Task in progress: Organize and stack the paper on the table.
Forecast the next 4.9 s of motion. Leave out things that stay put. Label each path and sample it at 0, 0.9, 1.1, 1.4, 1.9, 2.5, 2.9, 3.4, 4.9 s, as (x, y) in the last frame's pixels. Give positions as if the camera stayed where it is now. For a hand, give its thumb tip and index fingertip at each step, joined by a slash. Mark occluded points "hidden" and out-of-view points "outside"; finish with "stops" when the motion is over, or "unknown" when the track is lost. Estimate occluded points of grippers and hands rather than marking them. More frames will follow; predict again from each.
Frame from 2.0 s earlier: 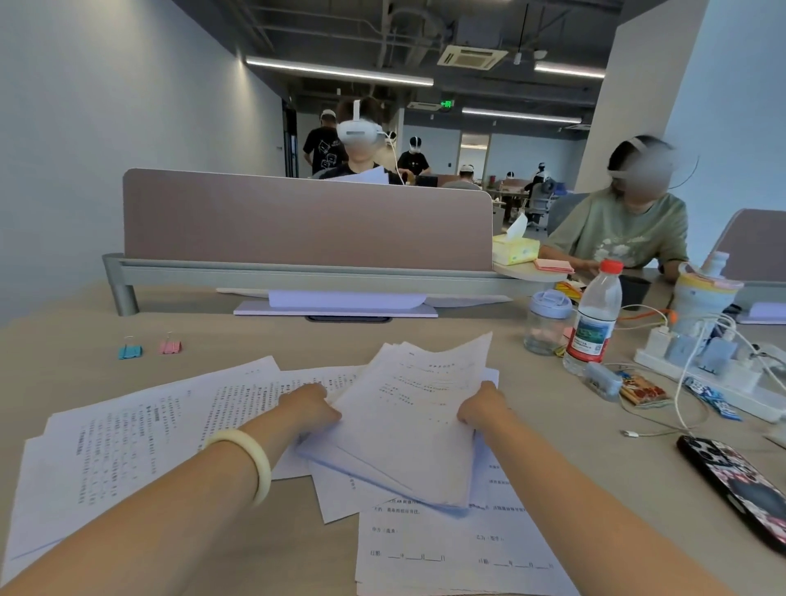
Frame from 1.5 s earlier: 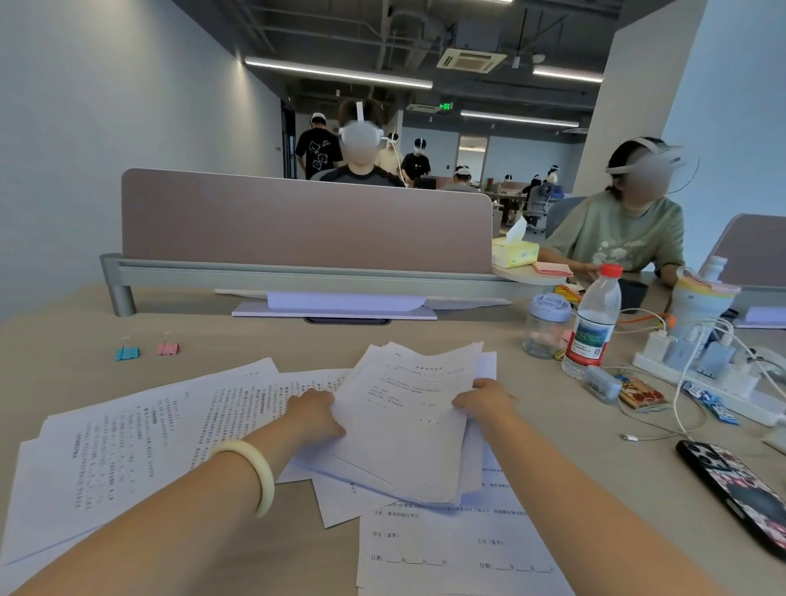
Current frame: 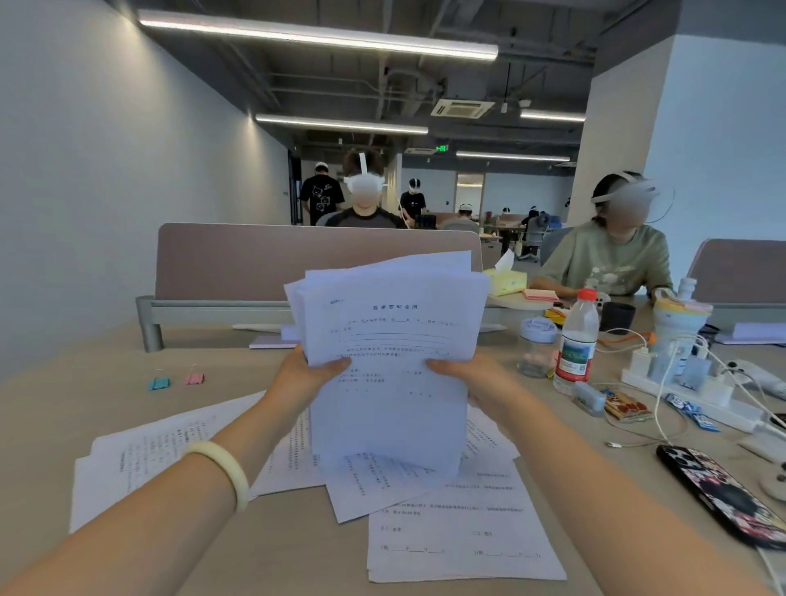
stack of printed paper: (388, 369) (393, 365) (389, 368) (389, 367) (389, 363) (334, 449) (407, 454) (407, 450) (450, 484)
left hand: (352, 356)/(342, 339) (359, 364)/(356, 351) (362, 364)/(359, 354) (361, 363)/(359, 353) (358, 364)/(352, 357) (317, 416)/(320, 401) (402, 418)/(400, 395) (394, 417)/(397, 398) (403, 438)/(394, 427)
right hand: (427, 365)/(422, 345) (433, 298)/(484, 244) (339, 318)/(338, 247) (363, 299)/(356, 253) (429, 358)/(430, 343) (382, 423)/(373, 405) (435, 465)/(476, 441) (439, 461)/(470, 424) (488, 414)/(510, 425)

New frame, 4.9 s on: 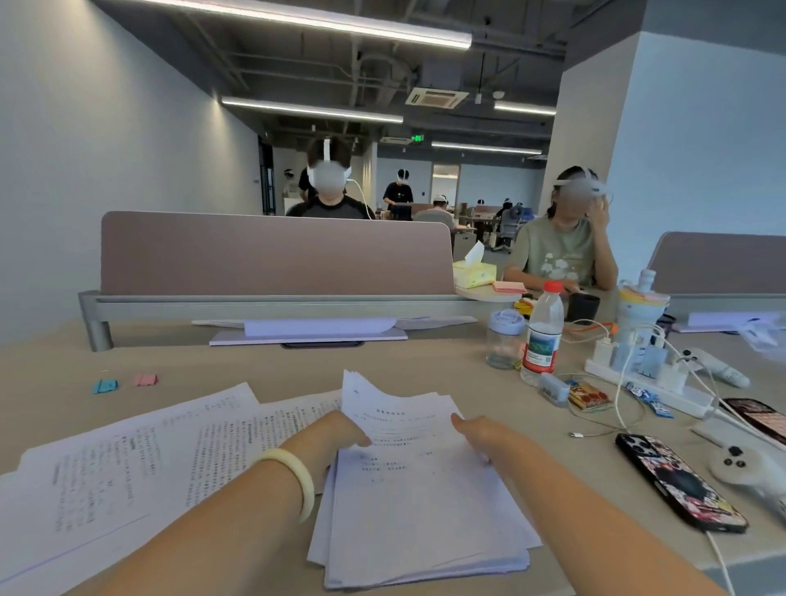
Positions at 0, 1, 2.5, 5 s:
stack of printed paper: (415, 482) (408, 488) (450, 431) (327, 473)
paper sheets with dense text: (280, 424) (280, 424) (287, 476) hidden
left hand: (368, 437)/(359, 425) (355, 464)/(342, 449) (333, 451)/(305, 435) (282, 445)/(259, 423)
right hand: (454, 410)/(476, 420) (444, 439)/(461, 441) (482, 367)/(478, 347) (381, 424)/(380, 410)

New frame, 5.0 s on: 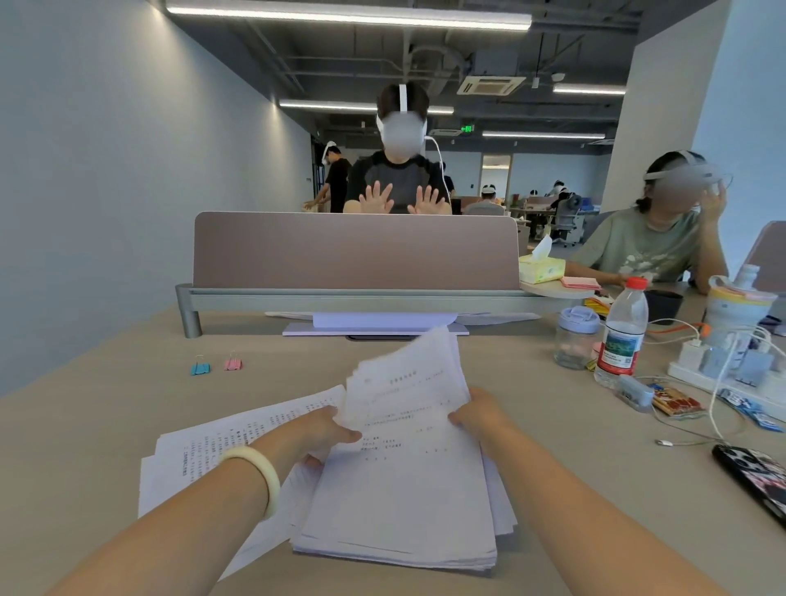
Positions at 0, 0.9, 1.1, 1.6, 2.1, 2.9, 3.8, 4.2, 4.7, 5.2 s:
stack of printed paper: (403, 461) (420, 357) (419, 357) (418, 358) (425, 362) (420, 359) (440, 327) (438, 350) (410, 338) (251, 481)
left hand: (363, 431)/(338, 409) (384, 326)/(371, 307) (383, 332)/(364, 310) (381, 330)/(376, 314) (392, 337)/(388, 326) (388, 327)/(386, 319) (401, 294)/(399, 288) (405, 340)/(402, 330) (371, 329)/(368, 311) (248, 435)/(256, 405)
right hand: (455, 418)/(451, 403) (456, 350)/(477, 337) (458, 344)/(463, 333) (462, 329)/(460, 320) (398, 293)/(416, 205) (472, 316)/(477, 293) (499, 296)/(500, 275) (489, 344)/(486, 329) (462, 346)/(456, 323) (298, 478)/(317, 460)

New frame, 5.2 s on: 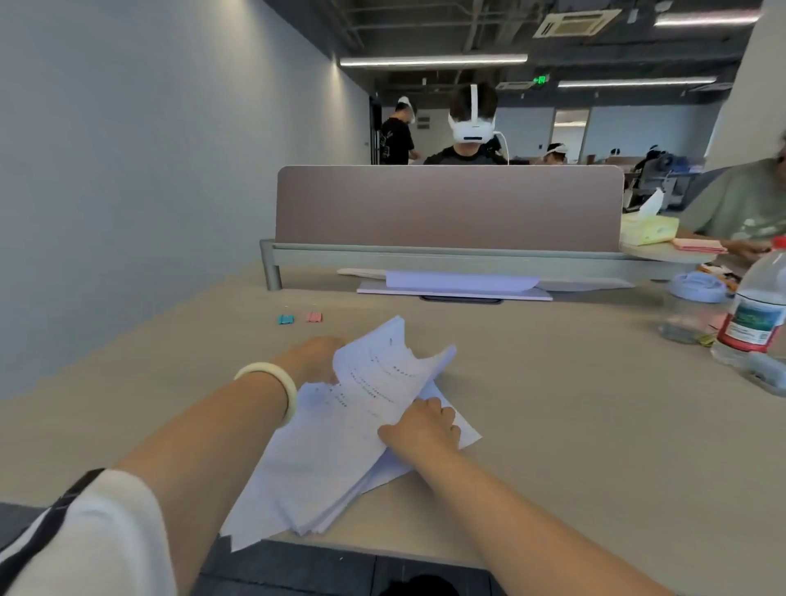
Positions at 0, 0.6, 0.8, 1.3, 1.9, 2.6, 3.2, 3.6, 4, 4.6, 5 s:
stack of printed paper: (344, 424) (454, 424) (462, 423) (460, 425) (495, 284) (520, 303) (530, 303) (529, 301) (534, 305) (534, 307) (534, 288)
left hand: (339, 381)/(344, 353) (408, 395)/(411, 375) (414, 394)/(417, 368) (409, 395)/(404, 374) (433, 293)/(424, 268) (474, 282)/(475, 274) (494, 276)/(481, 258) (498, 281)/(498, 272) (499, 288)/(503, 279) (514, 282)/(505, 275) (498, 261)/(490, 255)
right hand: (390, 425)/(405, 411) (489, 386)/(527, 377) (513, 381)/(522, 389) (502, 392)/(507, 394) (565, 268)/(563, 243) (561, 258)/(572, 254) (580, 249)/(599, 238) (561, 213)/(613, 116) (481, 237)/(493, 173) (590, 223)/(648, 174) (596, 244)/(595, 237)

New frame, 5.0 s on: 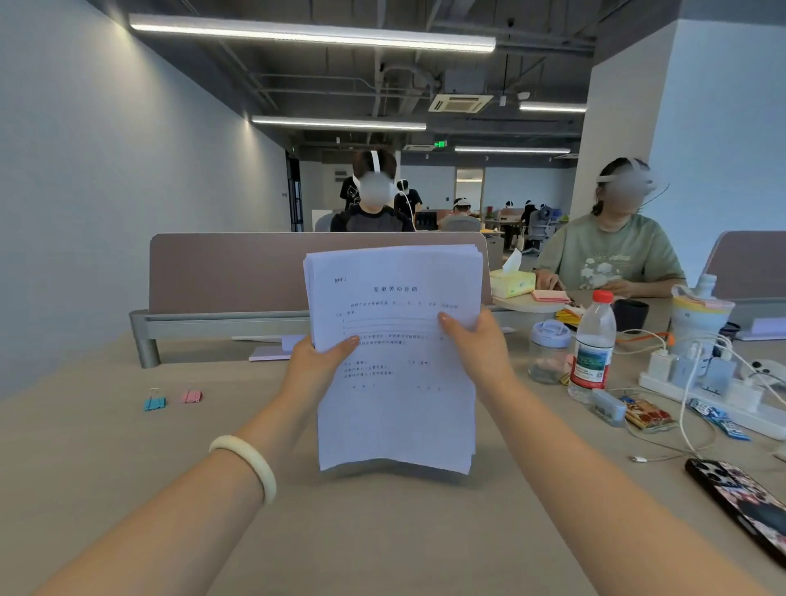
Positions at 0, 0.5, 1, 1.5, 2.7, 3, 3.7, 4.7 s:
stack of printed paper: (394, 359) (397, 376) (393, 379) (393, 375) (375, 391) (384, 407) (378, 408) (391, 368)
left hand: (357, 337)/(353, 330) (362, 364)/(362, 357) (364, 370)/(368, 358) (358, 360)/(357, 353) (309, 365)/(308, 350) (323, 398)/(323, 379) (317, 415)/(319, 405) (349, 343)/(349, 335)
right hand: (443, 316)/(445, 307) (442, 311)/(491, 268) (394, 307)/(408, 252) (438, 351)/(445, 338) (467, 356)/(459, 348) (458, 377)/(456, 363) (454, 388)/(452, 377) (444, 320)/(434, 319)

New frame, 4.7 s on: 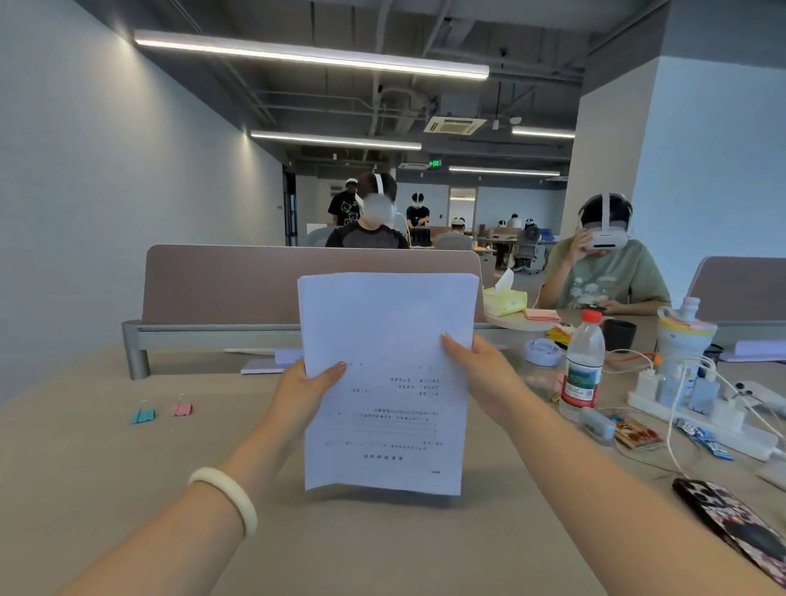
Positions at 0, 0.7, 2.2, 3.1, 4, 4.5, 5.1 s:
stack of printed paper: (387, 383) (391, 394) (380, 428) (375, 405) (387, 384) (382, 394) (379, 406)
left hand: (346, 358)/(346, 350) (357, 396)/(356, 390) (321, 415)/(314, 410) (334, 365)/(337, 354) (349, 376)/(354, 369) (341, 378)/(344, 367) (336, 389)/(341, 378)
right hand: (439, 337)/(430, 335) (431, 400)/(431, 383) (455, 414)/(453, 404) (443, 328)/(431, 329) (437, 356)/(431, 346) (429, 370)/(422, 355) (425, 385)/(417, 370)

